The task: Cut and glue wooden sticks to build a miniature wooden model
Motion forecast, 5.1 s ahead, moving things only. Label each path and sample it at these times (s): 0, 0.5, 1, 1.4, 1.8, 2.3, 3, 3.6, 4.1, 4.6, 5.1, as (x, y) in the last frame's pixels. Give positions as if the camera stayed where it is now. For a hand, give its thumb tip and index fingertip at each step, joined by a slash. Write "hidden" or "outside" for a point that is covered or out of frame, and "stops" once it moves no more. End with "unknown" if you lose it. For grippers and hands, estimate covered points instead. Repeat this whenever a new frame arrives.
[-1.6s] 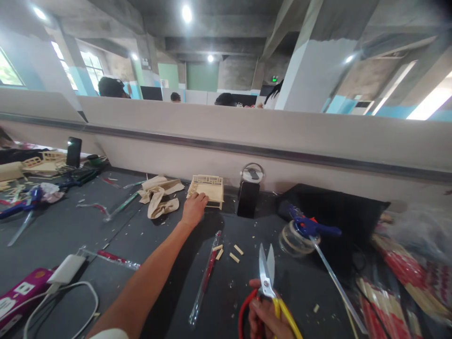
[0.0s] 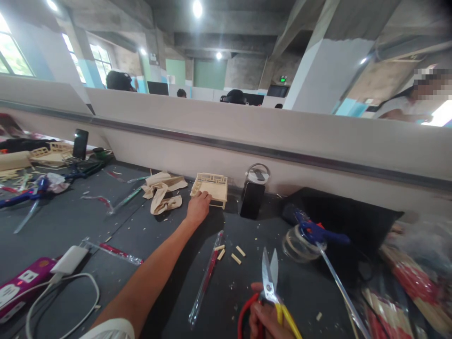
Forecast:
scissors with yellow and red handles: (271, 301) (271, 302) (271, 301) (276, 309) outside outside outside outside outside outside outside
thin wooden stick: (213, 201) (213, 201) (213, 200) (224, 213) (253, 285) (259, 326) (252, 329) outside (249, 334) outside (256, 334)
left hand: (209, 200)/(210, 200) (208, 200)/(210, 200) (207, 199)/(210, 200) (219, 216)/(225, 214) (241, 293)/(249, 283) outside/(255, 333) (261, 337)/outside outside outside/(265, 329) outside/(270, 334) outside/(265, 329)

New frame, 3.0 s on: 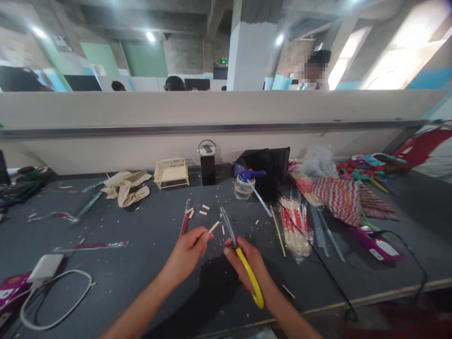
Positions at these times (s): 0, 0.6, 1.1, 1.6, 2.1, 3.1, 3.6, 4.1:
scissors with yellow and red handles: (238, 250) (238, 260) (236, 260) (237, 257) (237, 255) (238, 260) (243, 258) hidden
thin wooden stick: (206, 234) (207, 243) (206, 238) (210, 241) (212, 239) (212, 236) (216, 243) (198, 221)
left hand: (210, 234)/(214, 240) (214, 244)/(217, 238) (210, 240)/(216, 234) (208, 244)/(219, 235) (208, 244)/(218, 235) (211, 239)/(215, 247) (217, 243)/(218, 255) (199, 221)/(202, 224)
right hand: (226, 249)/(225, 249) (225, 262)/(224, 254) (224, 255)/(225, 260) (225, 253)/(225, 259) (226, 252)/(226, 258) (228, 253)/(228, 260) (231, 256)/(230, 261) unknown

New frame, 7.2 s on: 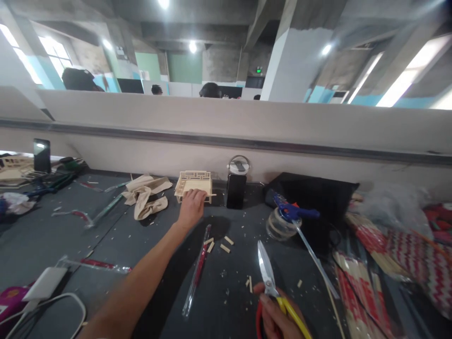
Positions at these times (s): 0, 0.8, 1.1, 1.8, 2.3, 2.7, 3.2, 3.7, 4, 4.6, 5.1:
scissors with yellow and red handles: (273, 295) outside outside outside outside outside outside outside outside outside outside
thin wooden stick: (201, 196) outside outside outside (229, 323) (228, 319) (232, 326) (226, 326) (225, 338) outside outside
longer thin wooden stick: (333, 306) (333, 306) (333, 306) (313, 302) (229, 299) (222, 288) (227, 291) (229, 322) (229, 329) outside outside
left hand: (206, 197)/(209, 196) outside outside (236, 332)/(238, 334) (233, 308)/(238, 302) (225, 293)/(228, 294) (236, 303)/(235, 295) (225, 298)/(229, 287) (229, 308)/(233, 298) (226, 318)/(237, 320) (239, 338)/(248, 337)
right hand: (262, 293)/(254, 290) outside outside outside/(339, 337) outside outside outside outside outside outside outside

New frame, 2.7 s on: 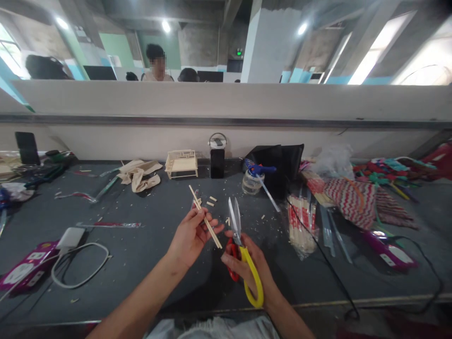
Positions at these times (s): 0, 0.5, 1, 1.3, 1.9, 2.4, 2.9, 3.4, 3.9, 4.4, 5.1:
scissors with yellow and red handles: (240, 248) (240, 243) (235, 249) (235, 251) (238, 258) (239, 246) (238, 245) (235, 245) (240, 240) (239, 240) (237, 250)
thin wooden stick: (207, 224) (208, 223) (203, 218) (201, 218) (202, 221) (208, 230) (208, 229) (206, 227) (211, 234) (198, 235) (206, 227)
longer thin wooden stick: (205, 217) (207, 216) (209, 229) (209, 232) (211, 238) (217, 245) (217, 245) (217, 246) (222, 246) (219, 251) (212, 224)
left hand: (205, 213)/(206, 211) (210, 210)/(210, 210) (201, 204)/(205, 202) (202, 204)/(206, 202) (200, 205)/(207, 207) (208, 214)/(213, 215) (207, 214)/(213, 211) (207, 216)/(211, 216) (200, 234)/(213, 219) (212, 249)/(211, 248) (209, 227)/(204, 240)
right hand: (223, 255)/(227, 236) (223, 247)/(227, 239) (220, 256)/(221, 241) (221, 261)/(221, 243) (219, 270)/(222, 250) (221, 253)/(222, 241) (221, 251)/(223, 248) (216, 248)/(219, 243) (224, 250)/(227, 230) (229, 243)/(222, 239) (225, 250)/(222, 247)

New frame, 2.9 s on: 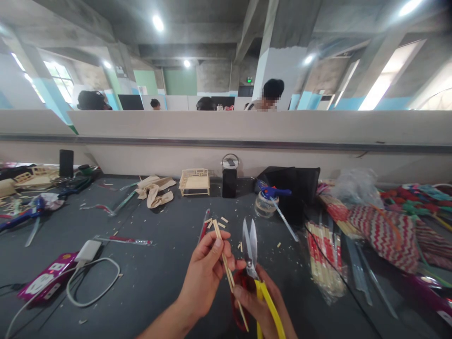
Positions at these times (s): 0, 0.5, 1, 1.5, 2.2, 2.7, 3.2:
thin wooden stick: (223, 256) (221, 253) (227, 262) (212, 260) (220, 252) (221, 259) (236, 275)
longer thin wooden stick: (231, 274) (232, 276) (237, 276) (233, 282) (226, 249) (227, 258) (239, 273)
left hand: (223, 239)/(229, 237) (222, 241)/(226, 241) (215, 261)/(228, 245) (227, 279)/(225, 277) (223, 253)/(218, 267) (220, 261)/(217, 276) (226, 275)/(225, 286)
right hand: (237, 283)/(238, 278) (231, 279)/(233, 273) (239, 281)/(241, 257) (245, 275)/(237, 268) (241, 282)/(236, 277) (237, 275)/(235, 277) (237, 267)/(241, 280)

